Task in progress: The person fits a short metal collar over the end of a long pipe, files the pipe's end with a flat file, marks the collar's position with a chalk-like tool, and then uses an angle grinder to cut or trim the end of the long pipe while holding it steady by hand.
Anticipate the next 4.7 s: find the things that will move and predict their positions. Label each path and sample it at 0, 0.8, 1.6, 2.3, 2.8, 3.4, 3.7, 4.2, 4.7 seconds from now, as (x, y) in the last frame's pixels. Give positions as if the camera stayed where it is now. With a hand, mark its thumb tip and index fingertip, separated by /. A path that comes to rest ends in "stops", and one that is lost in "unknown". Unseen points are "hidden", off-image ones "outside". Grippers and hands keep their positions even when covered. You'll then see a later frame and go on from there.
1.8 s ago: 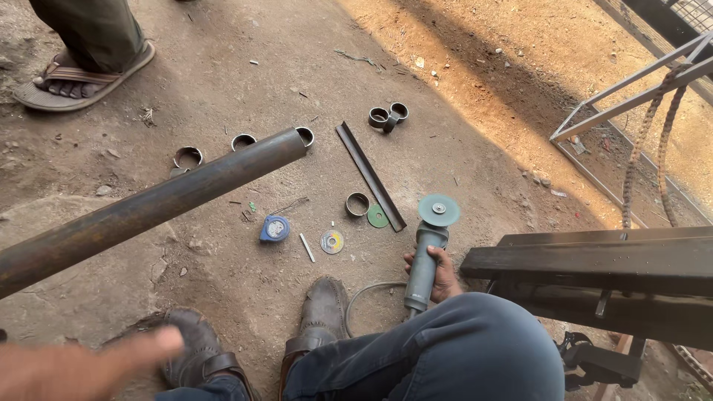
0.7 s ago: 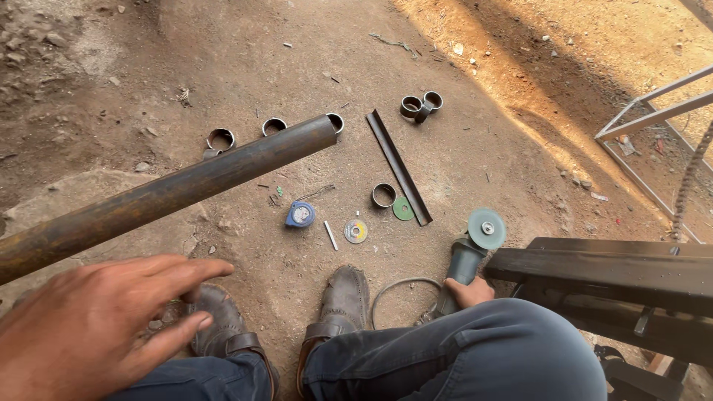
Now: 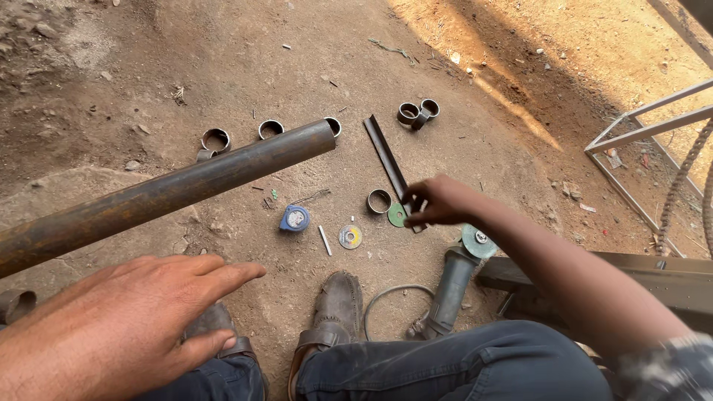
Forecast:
short metal collar: (379, 202) (372, 153) (334, 135) (337, 140) (332, 137) (317, 133) stops
flat file-like steel bar: (392, 169) (392, 169) (392, 169) (392, 169) (392, 169) (392, 169) (392, 169) (390, 171) (456, 86)
left hand: (230, 340)/(247, 273) (184, 353)/(196, 291) (156, 326)/(180, 268) (170, 326)/(194, 264) (179, 335)/(195, 289) (150, 315)/(165, 256) (139, 316)/(149, 259) (146, 300)/(152, 255) (146, 295)/(147, 240)
right hand: (407, 223)/(405, 206) (369, 171)/(367, 140) (337, 147)/(326, 118) (370, 76)/(353, 82) (345, 87)/(320, 92) (346, 79)/(328, 83) (388, 174)/(395, 167) (387, 190)/(389, 187) (397, 156)/(396, 143)

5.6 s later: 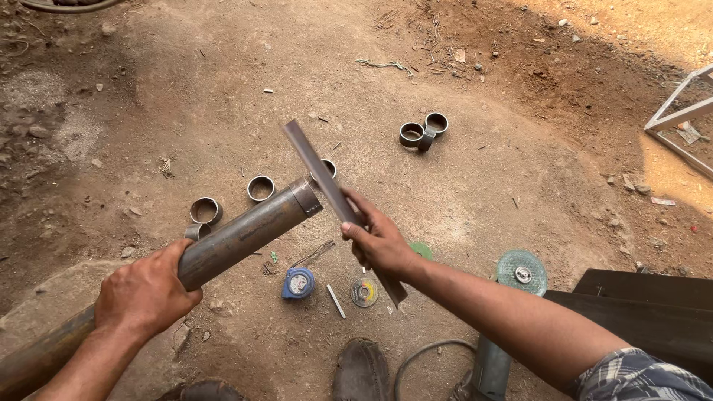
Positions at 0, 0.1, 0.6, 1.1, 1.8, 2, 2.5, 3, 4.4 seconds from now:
short metal collar: (306, 197) (306, 199) (301, 197) (299, 198) (297, 199) (299, 199) (296, 201) (293, 199) (293, 207)
flat file-like steel bar: (344, 212) (352, 202) (340, 222) (343, 219) (340, 222) (357, 199) (345, 228) (343, 224) (352, 210)
left hand: (195, 295)/(187, 244) (194, 299)/(187, 247) (193, 294)/(185, 243) (195, 294)/(183, 244) (197, 295)/(179, 244) (196, 296)/(179, 244) (195, 296)/(180, 246) (193, 296)/(173, 244) (299, 236)/(269, 192)
right hand: (346, 228)/(347, 188) (349, 224)/(353, 184) (338, 238)/(335, 200) (341, 234)/(340, 196) (336, 239)/(334, 201) (347, 223)/(350, 184) (340, 240)/(336, 206) (337, 241)/(333, 203) (346, 230)/(339, 191)

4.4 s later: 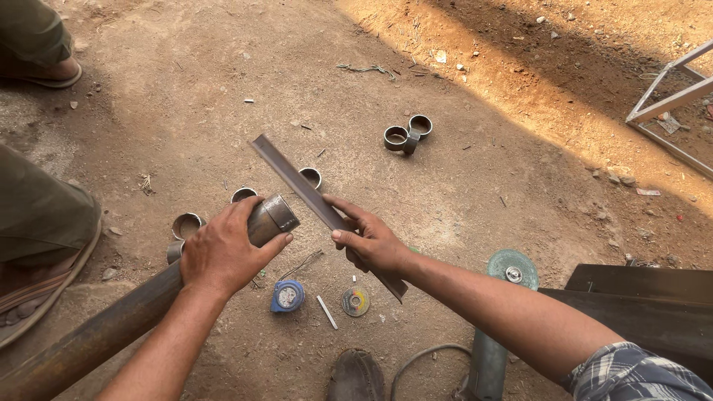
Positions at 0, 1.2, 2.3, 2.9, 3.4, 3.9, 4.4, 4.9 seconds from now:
long steel pipe: (150, 303) (152, 294) (154, 297) (157, 292) (158, 291) (158, 296) (148, 301) (128, 298)
flat file-like steel bar: (330, 217) (335, 230) (396, 229) (335, 260) (337, 253) (372, 235) (412, 230) (401, 228)
left hand: (287, 244)/(255, 201) (285, 239)/(250, 199) (286, 242)/(260, 197) (288, 241)/(259, 195) (289, 242)/(262, 196) (291, 243)/(261, 197) (290, 247)/(258, 199) (244, 271)/(220, 206)
right hand: (335, 235)/(327, 196) (337, 243)/(329, 209) (393, 247)/(405, 204) (338, 288)/(333, 236) (337, 282)/(334, 232) (369, 258)/(370, 216) (417, 249)/(414, 210) (390, 256)/(386, 230)

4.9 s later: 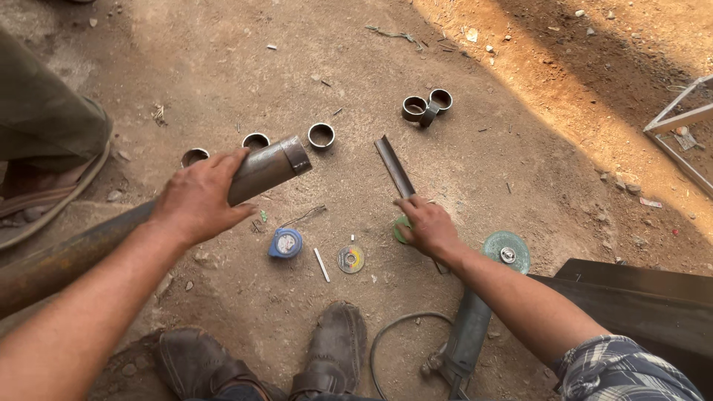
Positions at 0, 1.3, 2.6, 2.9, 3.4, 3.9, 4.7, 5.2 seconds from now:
long steel pipe: (145, 221) (121, 257) (125, 259) (123, 261) (122, 261) (125, 258) (127, 259) (133, 257)
short metal collar: (296, 156) (302, 167) stops
flat file-like steel bar: (410, 200) (379, 223) stops
white chalk stick: (322, 264) (342, 212) (280, 138) (279, 141) (279, 138) (280, 139) (282, 141) (278, 145)
left hand: (257, 216)/(241, 149) (212, 222)/(204, 197) (225, 236)/(215, 206) (232, 232)/(214, 192) (232, 232)/(217, 193) (216, 219)/(218, 193) (218, 243)/(226, 201) (226, 237)/(222, 199)
right hand: (394, 228)/(394, 203) (350, 208)/(342, 208) (282, 137)/(278, 133) (277, 141)/(273, 135) (280, 143)/(274, 138) (279, 144)/(276, 141) stops

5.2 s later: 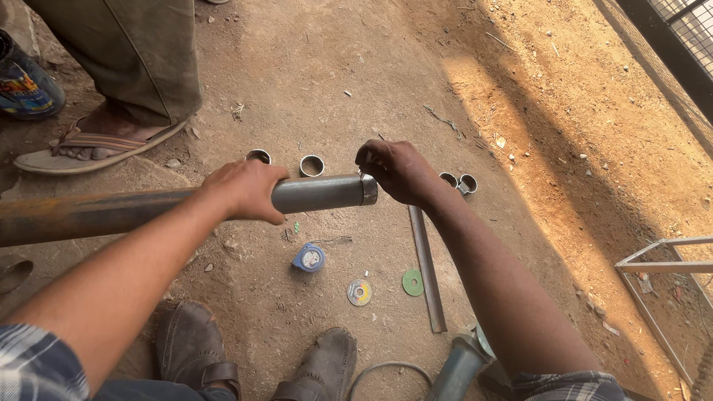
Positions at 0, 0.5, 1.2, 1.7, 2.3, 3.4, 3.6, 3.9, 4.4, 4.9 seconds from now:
left hand: (273, 223)/(279, 187) (265, 194)/(280, 179) (268, 224)/(284, 192) (269, 187)/(287, 170) (266, 217)/(282, 183) (265, 207)/(277, 189) (266, 211)/(277, 185) (267, 222)/(282, 190) (268, 191)/(283, 170) (266, 216)/(277, 184)

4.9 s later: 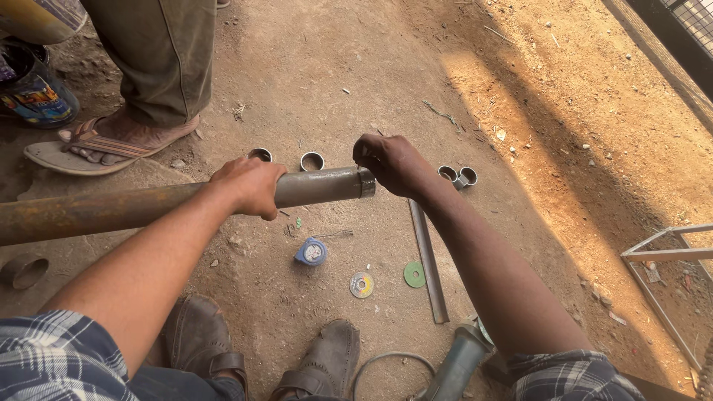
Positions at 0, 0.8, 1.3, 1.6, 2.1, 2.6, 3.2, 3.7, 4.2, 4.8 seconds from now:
long steel pipe: (180, 203) (182, 207) (179, 201) (177, 203) (176, 202) (186, 198) (189, 198) (189, 196) (215, 192) (251, 184)
white chalk stick: (362, 158) (359, 156) (362, 165) (361, 162) (358, 152) (356, 168) (360, 149) (366, 204) (332, 289) (339, 304)
left hand: (266, 217)/(276, 186) (273, 192)/(283, 174) (264, 218)/(276, 181) (268, 219)/(278, 183) (281, 210)/(287, 168) (263, 216)/(279, 183) (278, 212)/(280, 182) (282, 211)/(283, 176) (289, 210)/(287, 175) (274, 210)/(272, 172)
right hand: (358, 157)/(358, 157) (356, 152)/(357, 154) (357, 165)/(357, 166) (358, 162)/(357, 162) (353, 152)/(355, 152) (353, 166)/(354, 165) (355, 148)/(356, 150) (361, 207)/(363, 206) (336, 303)/(335, 293) (347, 225)/(347, 219)

